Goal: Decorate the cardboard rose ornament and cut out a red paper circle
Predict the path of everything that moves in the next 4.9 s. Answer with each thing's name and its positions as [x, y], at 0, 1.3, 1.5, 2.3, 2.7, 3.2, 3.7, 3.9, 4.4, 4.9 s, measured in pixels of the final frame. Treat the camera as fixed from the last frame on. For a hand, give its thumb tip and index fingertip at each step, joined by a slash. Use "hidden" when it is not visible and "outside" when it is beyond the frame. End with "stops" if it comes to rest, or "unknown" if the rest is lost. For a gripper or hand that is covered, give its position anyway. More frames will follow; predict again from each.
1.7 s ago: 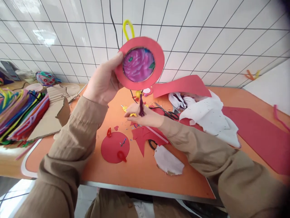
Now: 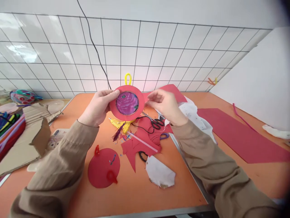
red cardboard rose ornament: [127, 103] [144, 118] [145, 116] [146, 121] [144, 121] [146, 123] stops
left hand: [122, 90]/[123, 97] [143, 104]/[144, 110] [141, 103]/[144, 108] [146, 109]/[145, 114] [145, 108]/[144, 114] [148, 110]/[145, 115] [147, 113]/[146, 116] [147, 113]/[146, 117] [148, 113]/[145, 118] [142, 114]/[142, 118]
right hand: [145, 104]/[148, 101] [153, 105]/[153, 97] [153, 104]/[156, 100] [145, 108]/[150, 109] [147, 105]/[149, 108] [146, 106]/[149, 109] [148, 107]/[150, 113] [147, 107]/[149, 113] [145, 108]/[148, 111] [146, 110]/[149, 111]

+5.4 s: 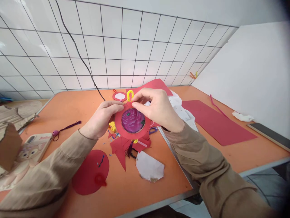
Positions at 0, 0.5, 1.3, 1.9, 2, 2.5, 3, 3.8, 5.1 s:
red cardboard rose ornament: [133, 120] [98, 92] [115, 102] [116, 101] [116, 101] [118, 106] [119, 107] [120, 107] [120, 102]
left hand: [126, 107]/[127, 112] [86, 85]/[87, 88] [108, 91]/[112, 96] [110, 93]/[110, 100] [110, 94]/[110, 101] [112, 101]/[113, 105] [114, 102]/[116, 106] [120, 102]/[119, 101] [119, 95]/[122, 89]
right hand: [132, 104]/[133, 105] [128, 101]/[130, 102] [119, 108]/[121, 109] [120, 107]/[123, 109] [120, 109]/[123, 108] [126, 100]/[125, 112] [127, 99]/[129, 110] [120, 117]/[124, 116] [133, 126]/[131, 126]

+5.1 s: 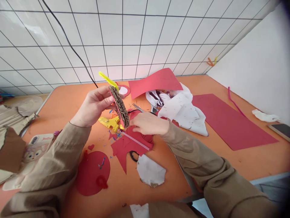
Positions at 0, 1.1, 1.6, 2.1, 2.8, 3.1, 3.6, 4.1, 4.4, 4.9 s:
red cardboard rose ornament: [119, 107] [126, 107] [126, 122] [103, 113] [114, 116] [117, 116] [118, 115] [119, 115] [120, 116] [122, 109]
left hand: [117, 100]/[121, 90] [117, 102]/[123, 100] [127, 99]/[127, 101] [102, 85]/[97, 94] [107, 91]/[109, 96] [110, 93]/[113, 96] [117, 101]/[115, 97] [116, 101]/[115, 97] [119, 101]/[117, 98] [120, 100]/[118, 103]
right hand: [134, 127]/[133, 127] [141, 103]/[137, 107] [137, 110]/[127, 108] [132, 111]/[127, 105] [124, 120]/[125, 119] [125, 117]/[127, 117] [126, 116]/[128, 117] [127, 115]/[128, 116] [128, 112]/[131, 116] [131, 107]/[134, 110]

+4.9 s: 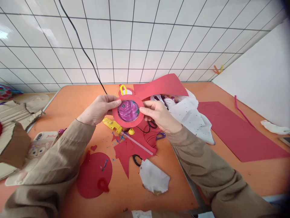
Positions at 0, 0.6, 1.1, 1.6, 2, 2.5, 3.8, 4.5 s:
red cardboard rose ornament: [128, 111] [131, 108] [131, 109] [133, 106] [135, 100] [137, 106] [136, 116] [137, 121]
left hand: [127, 101]/[124, 105] [126, 102]/[126, 106] [128, 106]/[126, 107] [127, 106]/[126, 105] [130, 108]/[130, 101] [134, 114]/[132, 111] [141, 114]/[137, 112] [138, 113]/[140, 111]
right hand: [137, 109]/[140, 113] [140, 103]/[143, 111] [140, 105]/[145, 112] [142, 102]/[148, 109] [143, 99]/[148, 106] [150, 100]/[146, 89] [144, 106]/[144, 107] [143, 107]/[142, 108]

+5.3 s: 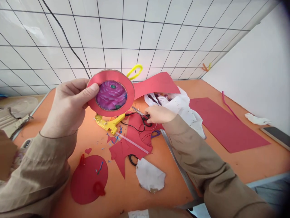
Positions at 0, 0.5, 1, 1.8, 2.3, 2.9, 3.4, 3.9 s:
red cardboard rose ornament: [111, 94] [120, 108] [121, 114] [120, 118] stops
black-handled scissors: [144, 116] [150, 113] [164, 86] [147, 109] stops
left hand: [100, 84]/[103, 86] [113, 100]/[116, 101] [118, 102]/[118, 110] [119, 108]/[118, 113] unknown
right hand: [149, 121]/[147, 119] [155, 118]/[151, 116] [162, 105]/[153, 87] [154, 111]/[142, 103] [150, 113]/[142, 105] [153, 111]/[142, 107] [152, 113]/[141, 109] [148, 116]/[142, 110]

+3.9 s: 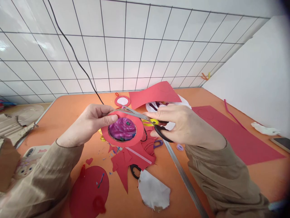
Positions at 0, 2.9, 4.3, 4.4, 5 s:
red cardboard rose ornament: [122, 129] [124, 121] [141, 103] [142, 100] [124, 115]
black-handled scissors: [150, 120] hidden [175, 88] [177, 88] [151, 101]
left hand: [120, 118]/[119, 122] [122, 116]/[123, 121] [131, 128]/[119, 142] [135, 134]/[127, 137] [118, 109]/[120, 106]

